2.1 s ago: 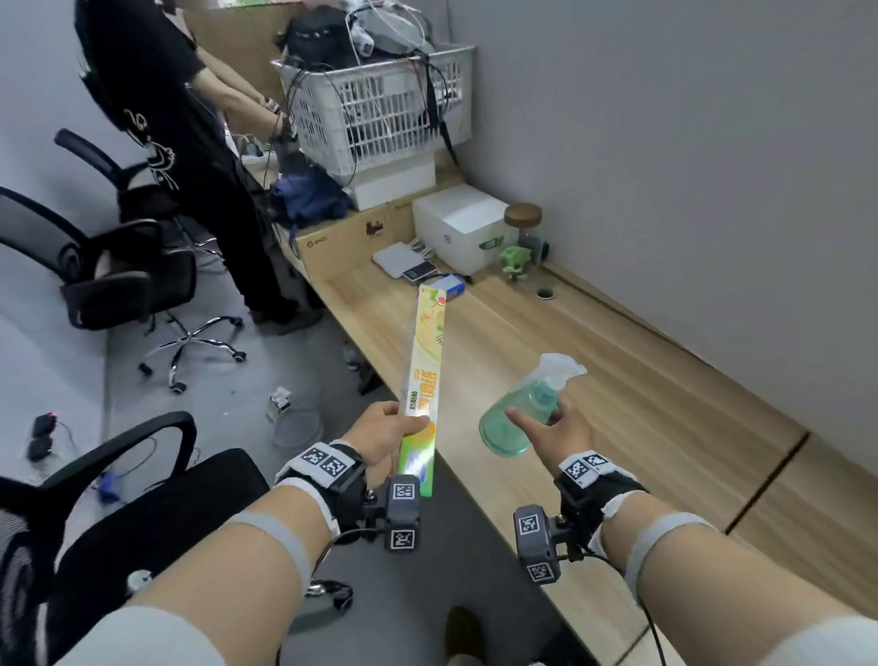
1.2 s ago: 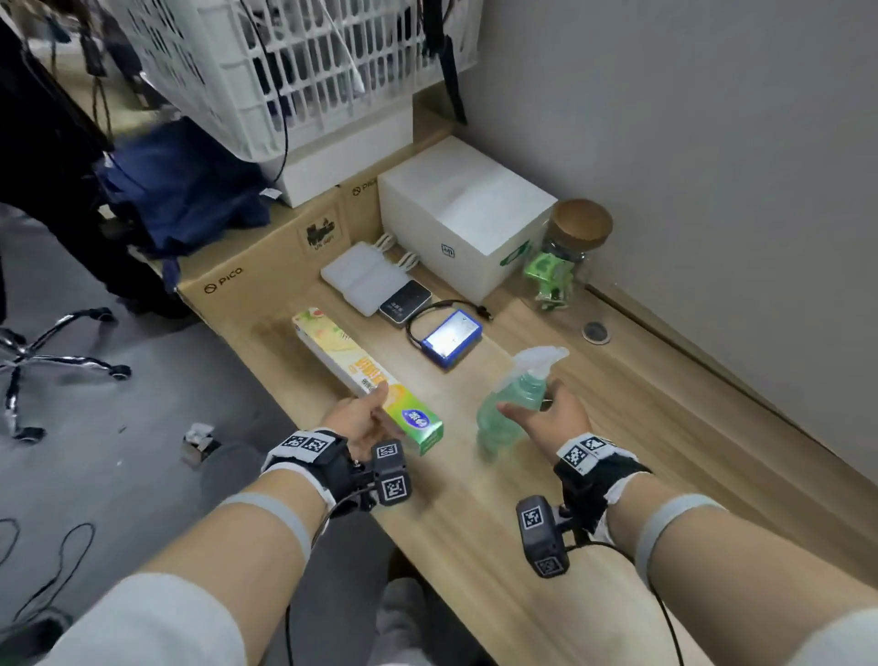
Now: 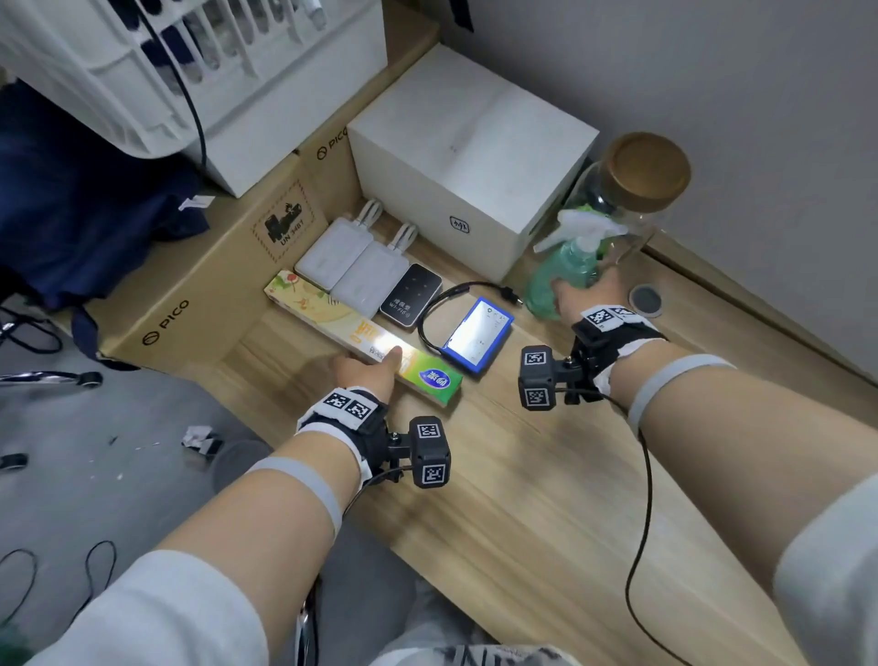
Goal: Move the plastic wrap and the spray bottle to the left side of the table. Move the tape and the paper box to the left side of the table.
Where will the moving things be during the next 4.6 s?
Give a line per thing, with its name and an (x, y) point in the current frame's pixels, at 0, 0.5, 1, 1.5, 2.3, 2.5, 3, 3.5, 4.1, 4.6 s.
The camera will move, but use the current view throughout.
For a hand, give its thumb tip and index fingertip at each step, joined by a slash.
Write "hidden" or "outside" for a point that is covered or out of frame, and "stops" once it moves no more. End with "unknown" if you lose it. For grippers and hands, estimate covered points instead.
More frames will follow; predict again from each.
left hand: (404, 344)/(369, 361) (445, 374)/(417, 378) outside unknown
right hand: (557, 281)/(591, 275) (621, 339)/(624, 337) outside unknown

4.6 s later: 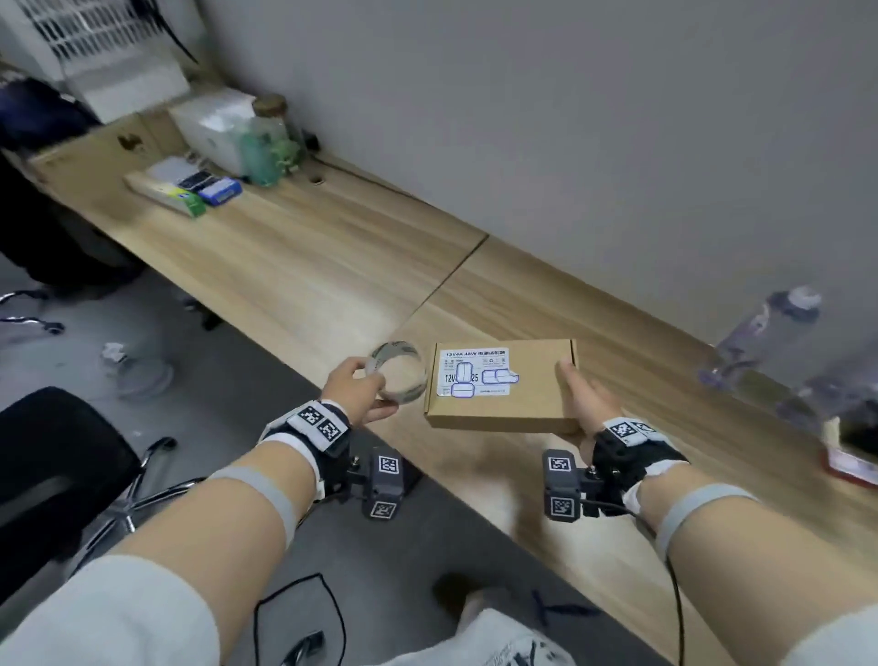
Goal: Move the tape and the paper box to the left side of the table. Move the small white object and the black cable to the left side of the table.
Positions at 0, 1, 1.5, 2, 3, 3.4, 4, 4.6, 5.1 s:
roll of clear tape: (397, 372) (142, 241) (158, 190) (150, 166) (97, 181) (170, 163) (261, 197) (256, 187) (256, 187)
flat brown cardboard box with white label: (502, 383) (250, 249) (255, 208) (227, 188) (142, 195) (138, 194) (138, 194) (138, 194) hidden
left hand: (383, 389)/(384, 371) (135, 242)/(125, 246) (146, 190)/(147, 195) (139, 164)/(138, 167) (82, 176)/(86, 183) (151, 154)/(160, 160) (155, 182)/(162, 183) (211, 167)/(214, 162) (284, 177)/(293, 180)
right hand: (557, 357)/(558, 381) (266, 216)/(280, 243) (263, 190)/(275, 208) (234, 183)/(237, 189) (148, 190)/(143, 193) (182, 164)/(179, 169) (260, 198)/(271, 211) (275, 183)/(283, 192) (313, 216)/(321, 225)

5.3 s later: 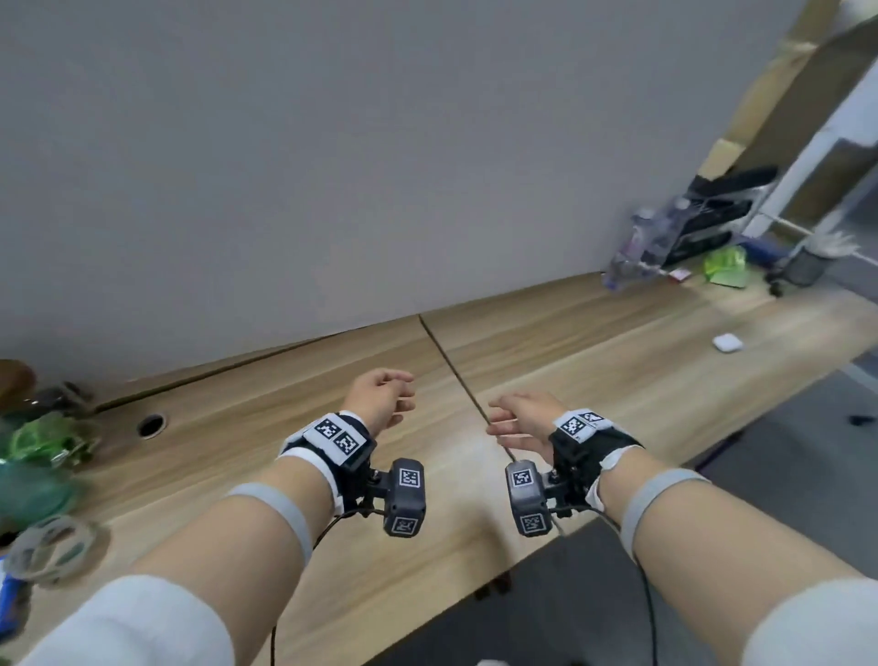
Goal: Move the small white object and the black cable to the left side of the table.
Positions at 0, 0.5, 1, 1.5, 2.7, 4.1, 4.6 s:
small white earbud case: (727, 342) (727, 342) (727, 342) (725, 325) (720, 299) (563, 524) outside
coiled black cable: hidden (768, 277) (768, 277) (768, 277) (767, 280) (592, 411) (367, 503)
left hand: (396, 387)/(411, 381) (693, 333)/(706, 328) (741, 332)/(736, 329) (743, 324)/(722, 324) (735, 287)/(725, 299) (599, 515)/(578, 517) outside
right hand: (496, 403)/(489, 406) (822, 364)/(814, 365) (848, 340)/(844, 341) (811, 304)/(807, 308) (770, 286)/(767, 295) (600, 412)/(612, 409) (370, 506)/(382, 505)

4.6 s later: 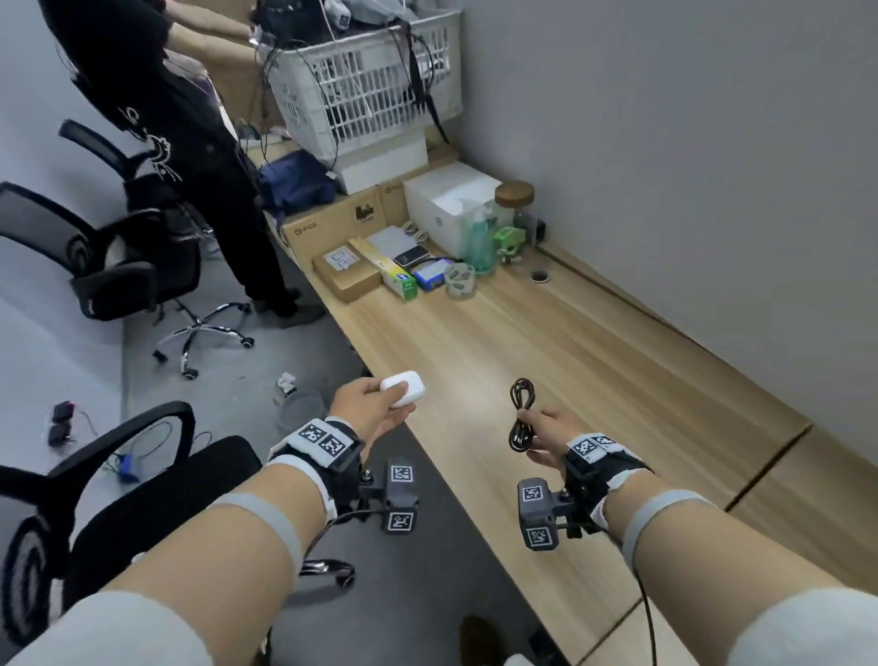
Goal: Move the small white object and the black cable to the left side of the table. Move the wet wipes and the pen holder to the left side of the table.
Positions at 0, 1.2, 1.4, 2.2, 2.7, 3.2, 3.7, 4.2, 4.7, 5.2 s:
small white earbud case: (402, 387) (490, 271) (500, 273) stops
coiled black cable: (521, 415) (511, 315) (511, 303) (516, 288) stops
left hand: (404, 387)/(400, 387) (485, 273)/(497, 271) (494, 277)/(508, 273) (498, 271)/(500, 274) (552, 301)/(557, 302) (706, 447)/(718, 459) unknown
right hand: (518, 414)/(521, 424) (509, 314)/(508, 321) (510, 304)/(510, 308) (515, 290)/(515, 289) (561, 348)/(555, 346) (709, 528)/(699, 520) unknown

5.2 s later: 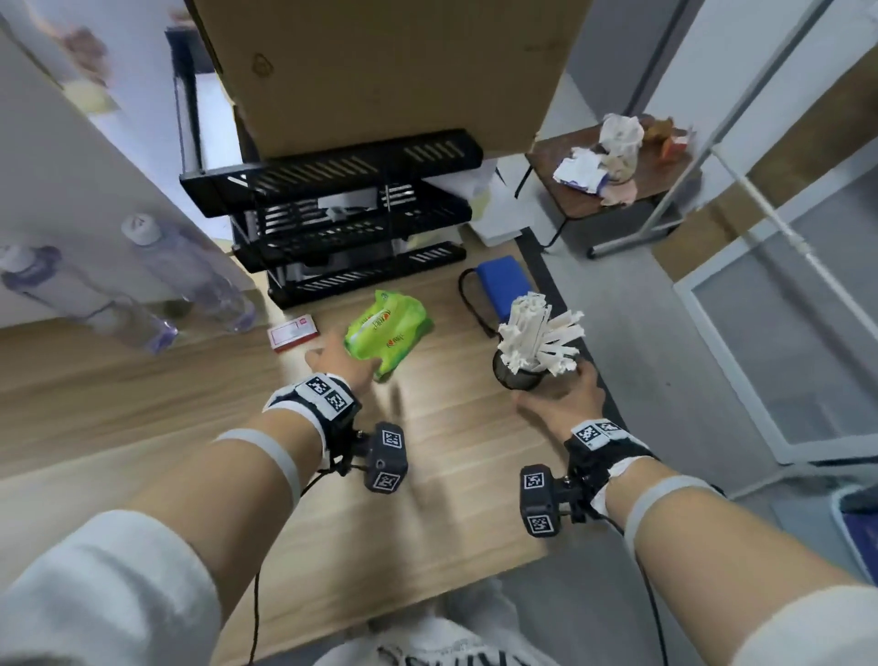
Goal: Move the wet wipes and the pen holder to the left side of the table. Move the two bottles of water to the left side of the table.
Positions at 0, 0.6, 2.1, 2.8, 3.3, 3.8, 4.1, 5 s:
green pack of wet wipes: (387, 331) (381, 365) outside outside outside outside outside outside
black mesh pen holder with white sticks: (528, 350) (498, 346) outside outside outside outside outside outside
left hand: (383, 360)/(351, 334) (358, 386)/(355, 389) outside outside outside outside outside outside
right hand: (519, 400)/(572, 362) (468, 372)/(509, 343) outside outside outside outside outside outside

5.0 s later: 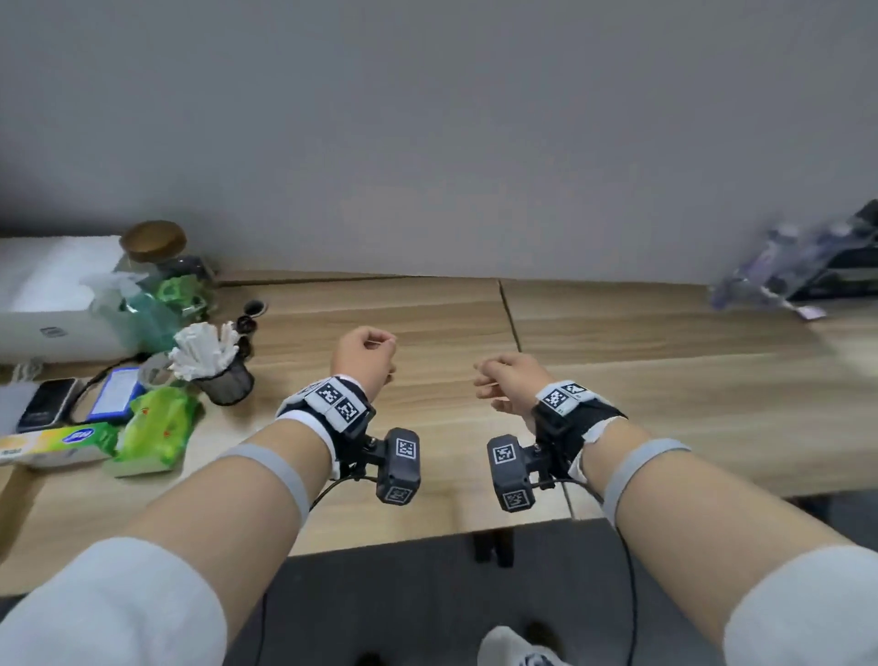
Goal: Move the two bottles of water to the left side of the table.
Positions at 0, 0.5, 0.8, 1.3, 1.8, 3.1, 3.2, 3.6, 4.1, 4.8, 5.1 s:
clear water bottle with white cap: (752, 269) (752, 269) (752, 269) (752, 269) (752, 269) (710, 321) (689, 338) (586, 427) (379, 468) (223, 309) (237, 263)
clear water bottle with white cap: (812, 261) (812, 261) (812, 261) (812, 261) (812, 261) (735, 279) (716, 292) (627, 337) (445, 368) (313, 294) (315, 261)
left hand: (386, 343)/(392, 344) (832, 329)/(837, 344) outside (842, 292)/(841, 298) (778, 268)/(728, 252) (732, 305)/(704, 298) (714, 320)/(682, 316) (609, 400)/(572, 411) (393, 437)/(345, 461) (237, 294)/(199, 294) (250, 256)/(223, 251)
right hand: (481, 367)/(473, 370) outside outside outside (863, 285)/(865, 282) (736, 290)/(727, 274) (717, 305)/(710, 289) (631, 355)/(617, 334) (446, 385)/(440, 360) (303, 305)/(314, 288) (304, 273)/(319, 263)

